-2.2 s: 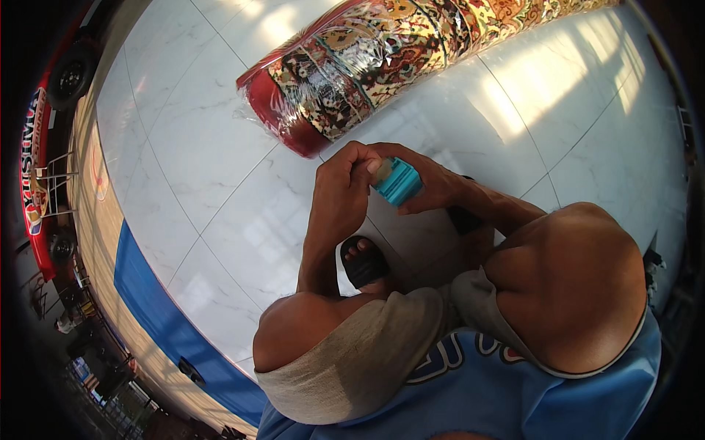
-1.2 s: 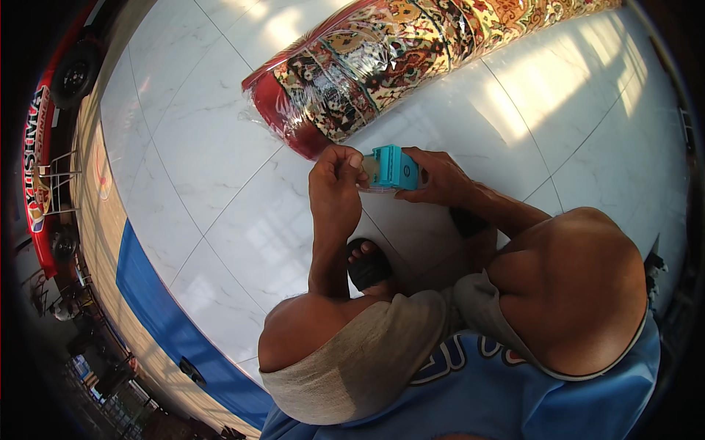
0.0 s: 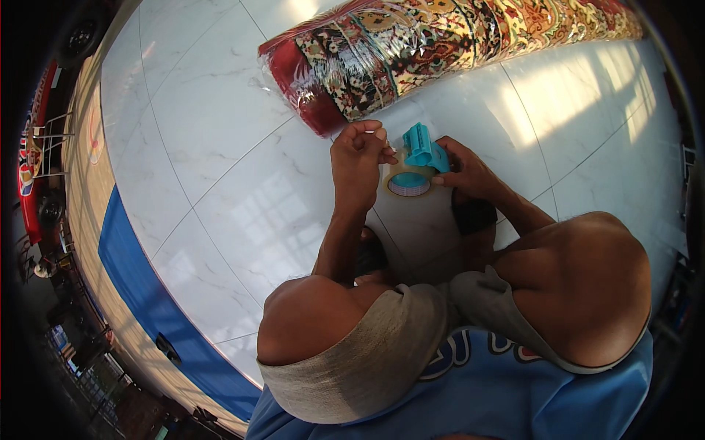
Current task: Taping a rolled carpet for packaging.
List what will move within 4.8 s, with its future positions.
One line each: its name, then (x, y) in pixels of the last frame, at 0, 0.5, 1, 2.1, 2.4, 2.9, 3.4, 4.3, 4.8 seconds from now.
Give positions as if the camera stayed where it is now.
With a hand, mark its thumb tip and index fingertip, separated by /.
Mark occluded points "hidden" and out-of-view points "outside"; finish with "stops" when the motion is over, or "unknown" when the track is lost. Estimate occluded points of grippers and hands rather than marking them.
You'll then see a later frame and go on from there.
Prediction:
teal tape dispenser with clear tape roll: (419, 162) (420, 165) (436, 158) (436, 161) (435, 164) (432, 163) (437, 162) (401, 158) (401, 153)
left hand: (380, 129)/(382, 131) (384, 139)/(386, 136) (364, 137)/(362, 144) (391, 148)/(392, 151) (387, 153)/(390, 157) (385, 151)/(387, 155) (359, 99)/(362, 100) (357, 73)/(362, 70) (383, 64)/(354, 22)
right hand: (433, 183)/(430, 152) (438, 182)/(430, 161) (450, 184)/(444, 148) (449, 186)/(442, 147) (447, 188)/(442, 149) (440, 182)/(440, 150) (444, 182)/(452, 155) (403, 192)/(417, 152) (399, 184)/(418, 146)

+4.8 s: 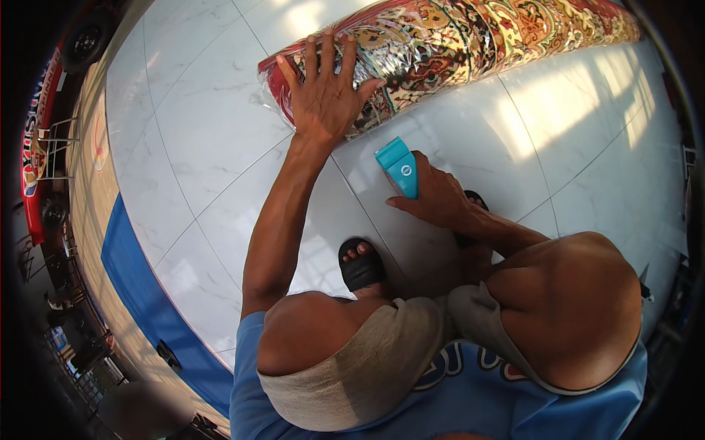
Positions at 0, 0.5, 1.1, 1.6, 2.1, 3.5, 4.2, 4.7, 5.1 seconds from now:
teal tape dispenser with clear tape roll: (399, 168) (390, 159) (392, 162) (394, 163) (399, 164) (393, 222) (416, 207) (426, 177) (411, 172)
left hand: (379, 81)/(350, 40) (373, 107)/(352, 43) (372, 104)/(354, 45) (371, 140)/(374, 139) (377, 133)/(380, 131) (379, 192)/(392, 186) (393, 174)/(404, 168) (394, 149)/(402, 142) (382, 151)/(385, 142)
right hand: (396, 199)/(415, 161) (390, 163)/(404, 152) (387, 157)/(404, 155) (390, 162)/(402, 156) (387, 152)/(406, 164) (361, 112)/(361, 116) (413, 179)/(425, 170) (443, 178)/(442, 178) (426, 177)/(426, 184)

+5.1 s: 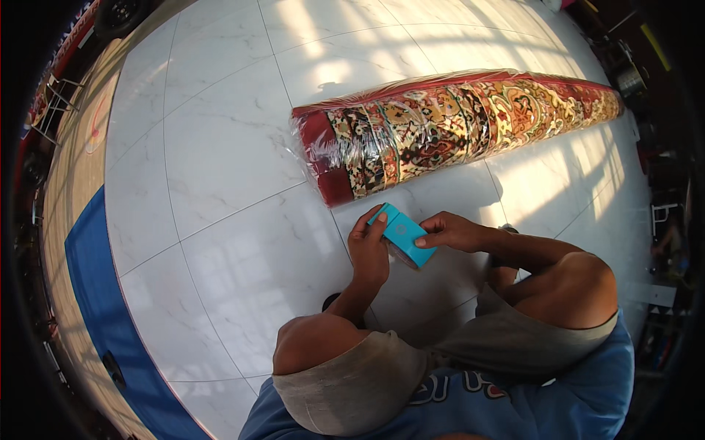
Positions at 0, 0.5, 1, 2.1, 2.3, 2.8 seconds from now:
teal tape dispenser with clear tape roll: (403, 236) (432, 222) (494, 172) (546, 177) (544, 178) (520, 183)
left hand: (382, 214)/(383, 207) (415, 201)/(403, 193) (487, 141)/(473, 144) (530, 144)/(529, 146) (526, 148)/(526, 151) (513, 154)/(508, 138)
right hand: (418, 242)/(414, 248) (452, 240)/(450, 234) (509, 193)/(497, 189) (557, 197)/(556, 191) (557, 200)/(557, 194) (543, 208)/(543, 204)

